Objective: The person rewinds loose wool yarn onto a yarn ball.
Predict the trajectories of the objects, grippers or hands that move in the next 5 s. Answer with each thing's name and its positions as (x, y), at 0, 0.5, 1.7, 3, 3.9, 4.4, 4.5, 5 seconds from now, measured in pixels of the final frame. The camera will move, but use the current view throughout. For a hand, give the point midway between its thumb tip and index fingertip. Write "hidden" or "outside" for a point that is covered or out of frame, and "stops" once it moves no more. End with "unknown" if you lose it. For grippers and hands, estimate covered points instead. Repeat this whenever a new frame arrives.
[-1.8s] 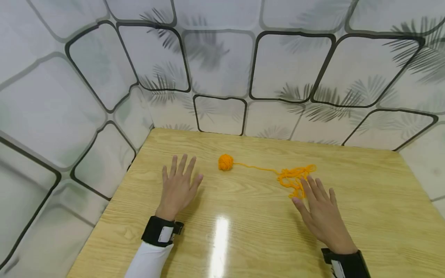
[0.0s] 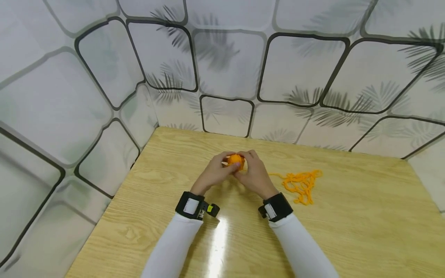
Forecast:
orange yarn ball: (236, 162) (245, 162) (242, 159) (260, 183) (253, 175) (266, 185) (262, 173) (250, 166)
loose orange yarn strand: (302, 184) (302, 184) (298, 191) (303, 200) (275, 201) (278, 201) (275, 200) (272, 191)
left hand: (238, 159) (245, 158) (245, 155) (258, 180) (256, 170) (262, 178) (258, 169) (251, 163)
right hand: (234, 162) (244, 164) (249, 188) (261, 172) (261, 172) (268, 171) (265, 173) (254, 182)

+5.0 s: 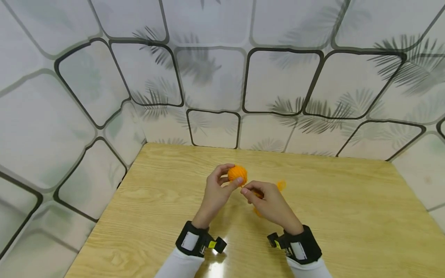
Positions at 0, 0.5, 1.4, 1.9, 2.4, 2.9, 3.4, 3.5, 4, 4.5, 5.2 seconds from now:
orange yarn ball: (237, 176) (246, 195) (238, 183) (222, 165) (237, 182) (250, 200) (255, 208) (256, 207) (247, 182) (234, 171) (221, 167)
loose orange yarn strand: (263, 201) (268, 208) (266, 212) (258, 200) (260, 212) (269, 212) (271, 211) (272, 212) (263, 214) (257, 214) (258, 211)
left hand: (238, 173) (250, 193) (234, 180) (220, 164) (240, 179) (253, 198) (256, 207) (255, 204) (245, 180) (233, 169) (221, 165)
right hand: (243, 192) (257, 180) (253, 184) (241, 200) (246, 194) (261, 183) (262, 181) (262, 181) (252, 183) (241, 191) (249, 195)

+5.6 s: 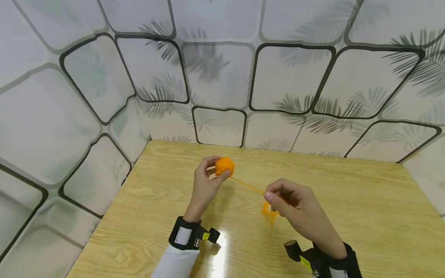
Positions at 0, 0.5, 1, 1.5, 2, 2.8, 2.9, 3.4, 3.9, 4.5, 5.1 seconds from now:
orange yarn ball: (224, 167) (217, 167) (240, 228) (246, 207) (228, 163) (236, 172) (239, 175) (248, 193) (262, 210) (257, 188) (247, 180)
loose orange yarn strand: (269, 210) (278, 207) (281, 205) (280, 209) (265, 196) (273, 213) (276, 212) (284, 205) (286, 199) (284, 216) (281, 205)
left hand: (225, 165) (220, 166) (243, 226) (242, 203) (226, 161) (236, 170) (239, 173) (251, 192) (263, 208) (253, 187) (245, 177)
right hand: (267, 196) (280, 190) (285, 179) (271, 180) (246, 198) (265, 221) (272, 220) (292, 172) (275, 141) (255, 184) (250, 225)

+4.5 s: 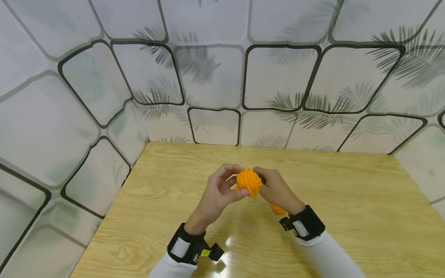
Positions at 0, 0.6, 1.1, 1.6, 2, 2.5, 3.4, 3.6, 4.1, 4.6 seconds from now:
orange yarn ball: (249, 182) (240, 175) (240, 180) (243, 189) (249, 202) (255, 217) (238, 187) (239, 187) (237, 188) (247, 203)
loose orange yarn strand: (277, 209) (273, 198) (261, 232) (273, 235) (281, 229) hidden hidden (263, 235) (272, 244) (280, 230)
left hand: (245, 182) (237, 173) (240, 178) (243, 187) (250, 199) (253, 213) (238, 185) (239, 185) (239, 187) (249, 201)
right hand: (249, 179) (244, 218) (249, 223) (264, 209) (270, 177) unknown

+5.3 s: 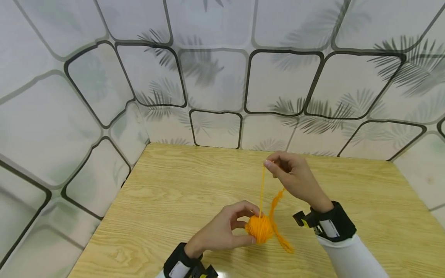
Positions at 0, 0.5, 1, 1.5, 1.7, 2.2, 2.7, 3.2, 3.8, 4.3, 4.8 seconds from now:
orange yarn ball: (259, 229) (253, 202) (237, 174) (242, 185) (243, 191) (258, 219) (265, 233) (252, 200) (242, 187) (240, 190) (248, 211)
loose orange yarn strand: (276, 216) (280, 231) (252, 210) (273, 213) (284, 229) (285, 214) (275, 205) (266, 225) (257, 220) (265, 219) (280, 219)
left hand: (258, 225) (248, 201) (236, 175) (242, 185) (244, 190) (257, 216) (261, 228) (248, 198) (242, 186) (240, 189) (248, 210)
right hand: (266, 166) (256, 191) (254, 224) (266, 218) (271, 208) (274, 182) (265, 180) (251, 203) (250, 224) (259, 223) (263, 199)

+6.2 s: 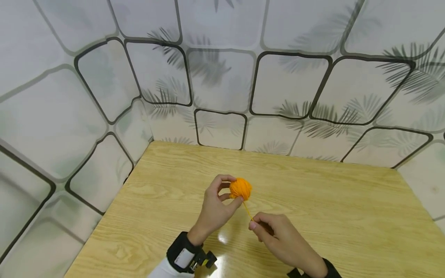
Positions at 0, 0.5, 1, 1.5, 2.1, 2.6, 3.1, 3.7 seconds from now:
orange yarn ball: (241, 189) (230, 187) (242, 199) (252, 212) (248, 184) (247, 190) (254, 213) (256, 214)
loose orange yarn strand: (250, 215) (256, 219) (283, 212) (275, 198) (253, 201) (274, 215) (283, 201) (274, 191)
left hand: (240, 189) (231, 186) (242, 198) (251, 208) (246, 183) (247, 189) (254, 209) (253, 208)
right hand: (251, 227) (263, 231) (269, 188) (260, 176) (253, 208) (258, 215) (269, 201) (262, 192)

